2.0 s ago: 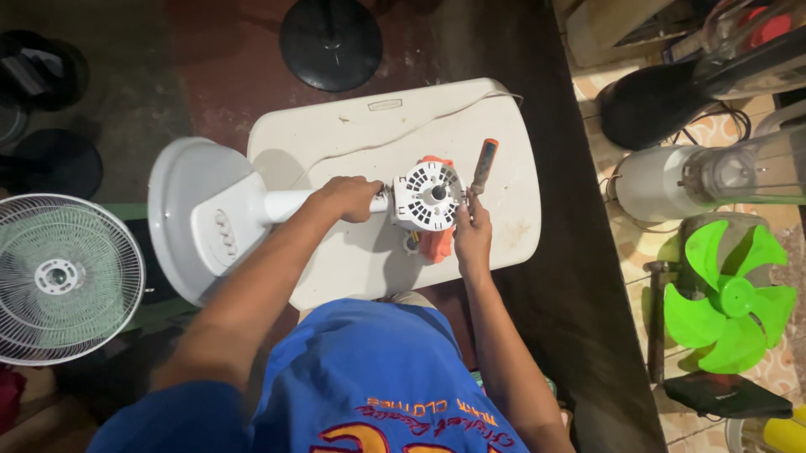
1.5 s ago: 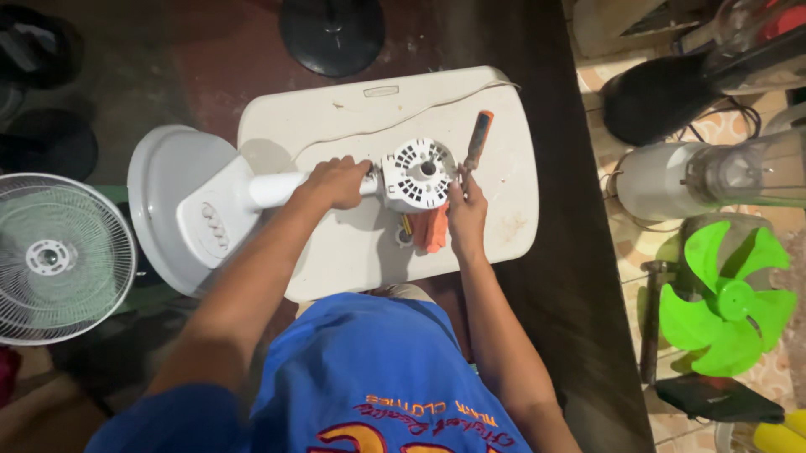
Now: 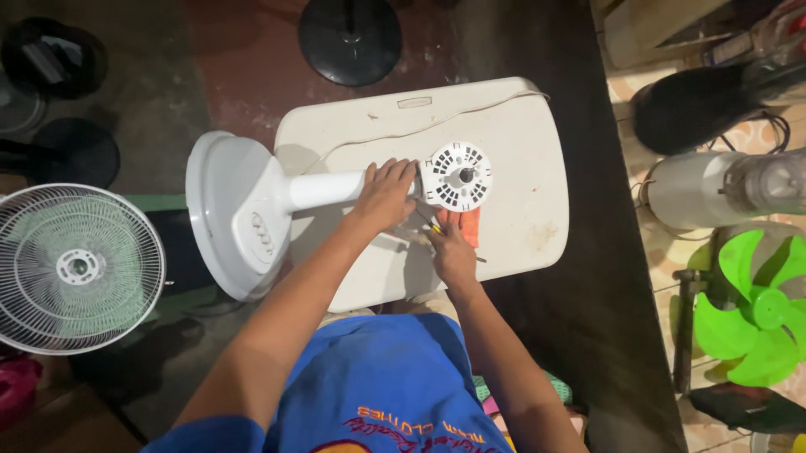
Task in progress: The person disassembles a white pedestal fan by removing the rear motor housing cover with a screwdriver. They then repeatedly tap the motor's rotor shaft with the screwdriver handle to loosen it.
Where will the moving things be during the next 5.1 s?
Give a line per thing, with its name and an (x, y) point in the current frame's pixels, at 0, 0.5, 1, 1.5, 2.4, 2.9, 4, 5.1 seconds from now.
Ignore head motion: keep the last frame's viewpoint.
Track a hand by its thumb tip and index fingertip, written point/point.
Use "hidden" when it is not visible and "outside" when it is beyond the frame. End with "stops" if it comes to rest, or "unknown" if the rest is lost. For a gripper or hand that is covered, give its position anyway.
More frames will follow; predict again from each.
white pedestal fan body: (309, 193) (312, 196) (318, 203) (317, 208) (320, 210) (324, 203) (329, 211) (328, 210)
large orange and black screwdriver: (413, 239) (413, 239) (413, 239) (563, 228) (557, 212) (535, 163) (504, 144) (487, 104)
small yellow and black screwdriver: (433, 226) (479, 236) (477, 239) (488, 240) stops
left hand: (411, 206)/(413, 162) (430, 221)/(416, 155) (441, 232)/(423, 160) (442, 234)/(427, 160) (449, 214)/(425, 167) (435, 182)/(432, 168) (425, 197)/(428, 178) (441, 198)/(426, 177)
right hand: (439, 244)/(426, 232) (486, 250)/(470, 242) (495, 251)/(473, 239) (546, 239)/(529, 246) (520, 195)/(510, 192) (495, 164)/(488, 164) (467, 161)/(465, 166) (458, 134)/(459, 145)

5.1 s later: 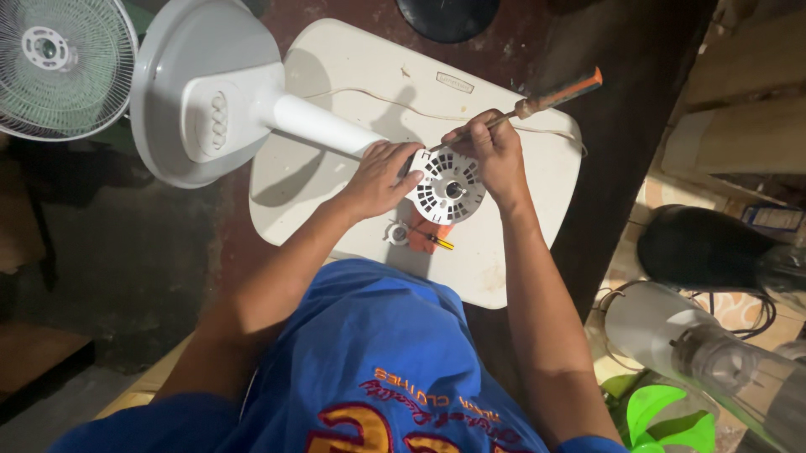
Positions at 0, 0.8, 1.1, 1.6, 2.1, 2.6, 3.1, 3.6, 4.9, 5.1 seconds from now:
white pedestal fan body: (295, 115) (290, 119) (290, 121) (289, 124) stops
large orange and black screwdriver: (524, 108) (508, 87) (508, 90) (502, 80) (504, 78) (500, 78) (500, 78) (492, 77) (491, 82) (485, 99)
left hand: (420, 176)/(418, 145) (422, 177)/(419, 148) (416, 235)/(419, 150) stops
right hand: (476, 120)/(469, 132) (466, 109)/(460, 120) (467, 117)/(459, 130) (464, 110)/(456, 122) (466, 107)/(456, 121) (465, 106)/(455, 120) (465, 107)/(455, 121) (459, 110)/(451, 125) (453, 115)/(448, 127) (445, 129)/(440, 137)

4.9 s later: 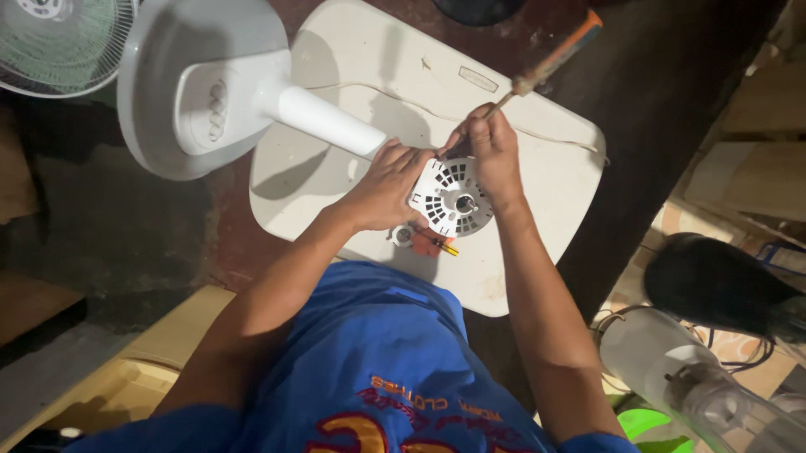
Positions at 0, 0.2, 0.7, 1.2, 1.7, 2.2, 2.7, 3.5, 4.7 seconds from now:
white pedestal fan body: (296, 107) (298, 107) (294, 110) (299, 107) (297, 122) stops
large orange and black screwdriver: (521, 86) (512, 103) (526, 130) (529, 91) (526, 102) (524, 93) (511, 84) (512, 100) (524, 159)
left hand: (425, 229)/(433, 152) (425, 229)/(429, 150) (426, 231)/(435, 157) (428, 227)/(436, 154) (433, 185)/(422, 162) (427, 187)/(423, 166) (423, 187)/(421, 168) (420, 183)/(419, 164) (427, 197)/(421, 175)
right hand: (477, 117)/(469, 127) (467, 130)/(460, 137) (476, 144)/(466, 149) (484, 124)/(474, 134) (479, 127)/(469, 135) (481, 121)/(469, 134) (471, 121)/(461, 133) (468, 126)/(458, 139) (463, 171)/(457, 173)

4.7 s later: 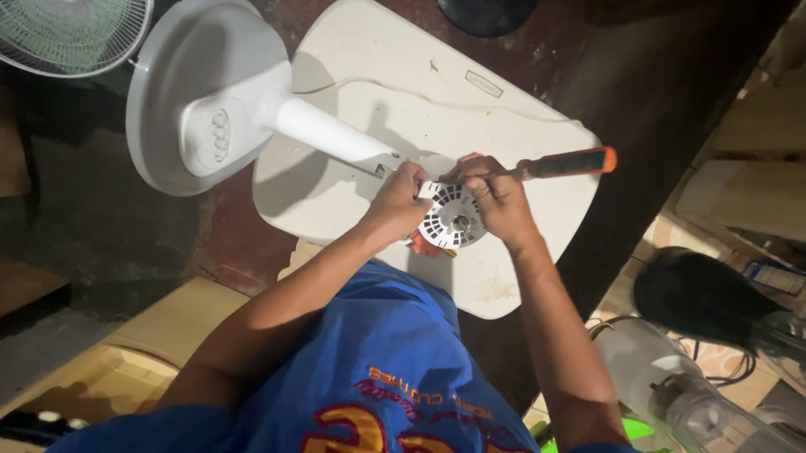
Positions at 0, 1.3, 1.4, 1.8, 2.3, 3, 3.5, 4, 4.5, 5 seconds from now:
large orange and black screwdriver: (526, 169) (532, 141) (535, 141) (534, 139) (525, 127) (499, 127) (501, 113) (495, 95) (495, 91) (471, 142)
left hand: (428, 201)/(423, 178) (430, 203)/(421, 181) (429, 204)/(420, 182) (428, 200)/(418, 179) (428, 198)/(419, 179) (428, 198)/(420, 182) (435, 188)/(434, 179) (433, 185)/(433, 178) (429, 197)/(429, 178) (425, 190)/(431, 175)
right hand: (465, 178)/(459, 178) (477, 164)/(469, 167) (478, 162)/(471, 165) (478, 159)/(470, 162) (472, 153)/(465, 156) (454, 157)/(450, 163) (454, 154)/(454, 162) (508, 103)/(463, 100) (499, 100)/(475, 119) (469, 151)/(455, 154)

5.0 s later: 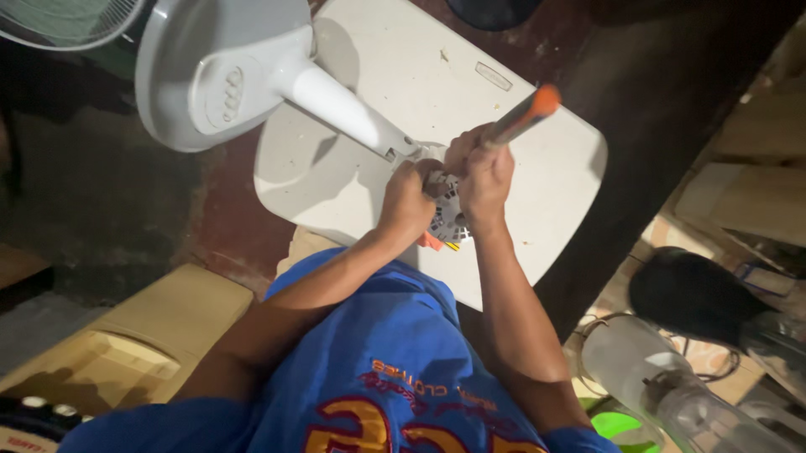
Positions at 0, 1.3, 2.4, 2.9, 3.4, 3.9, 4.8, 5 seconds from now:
large orange and black screwdriver: (491, 137) (499, 202) (467, 216) (507, 224) (546, 206) (547, 162) (520, 118) (515, 115)
right hand: (489, 146)/(472, 149) (484, 191)/(473, 195) (450, 197)/(450, 192) (486, 210)/(479, 208) (519, 199)/(500, 194) (524, 166)/(506, 166) (496, 134)/(483, 139) (492, 130)/(479, 136)

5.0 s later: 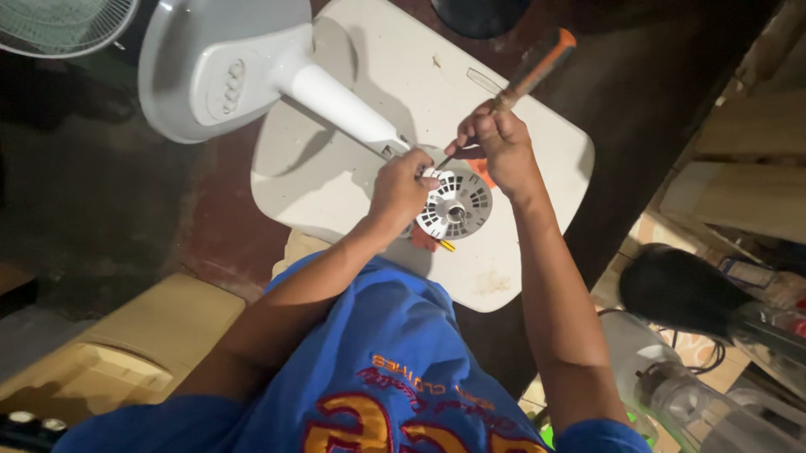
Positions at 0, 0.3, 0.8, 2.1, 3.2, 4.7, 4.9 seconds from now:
large orange and black screwdriver: (504, 102) (507, 100) (476, 146) (450, 259) (468, 264) stops
left hand: (437, 182)/(428, 164) (433, 179)/(427, 163) (418, 182)/(423, 169) (422, 187)/(427, 170) (421, 187)/(427, 174) (422, 193)/(423, 174) (424, 195)/(421, 178)
right hand: (482, 117)/(470, 125) (486, 114)/(475, 125) (449, 157)/(443, 166) (430, 225)/(434, 225) (450, 232)/(444, 233) stops

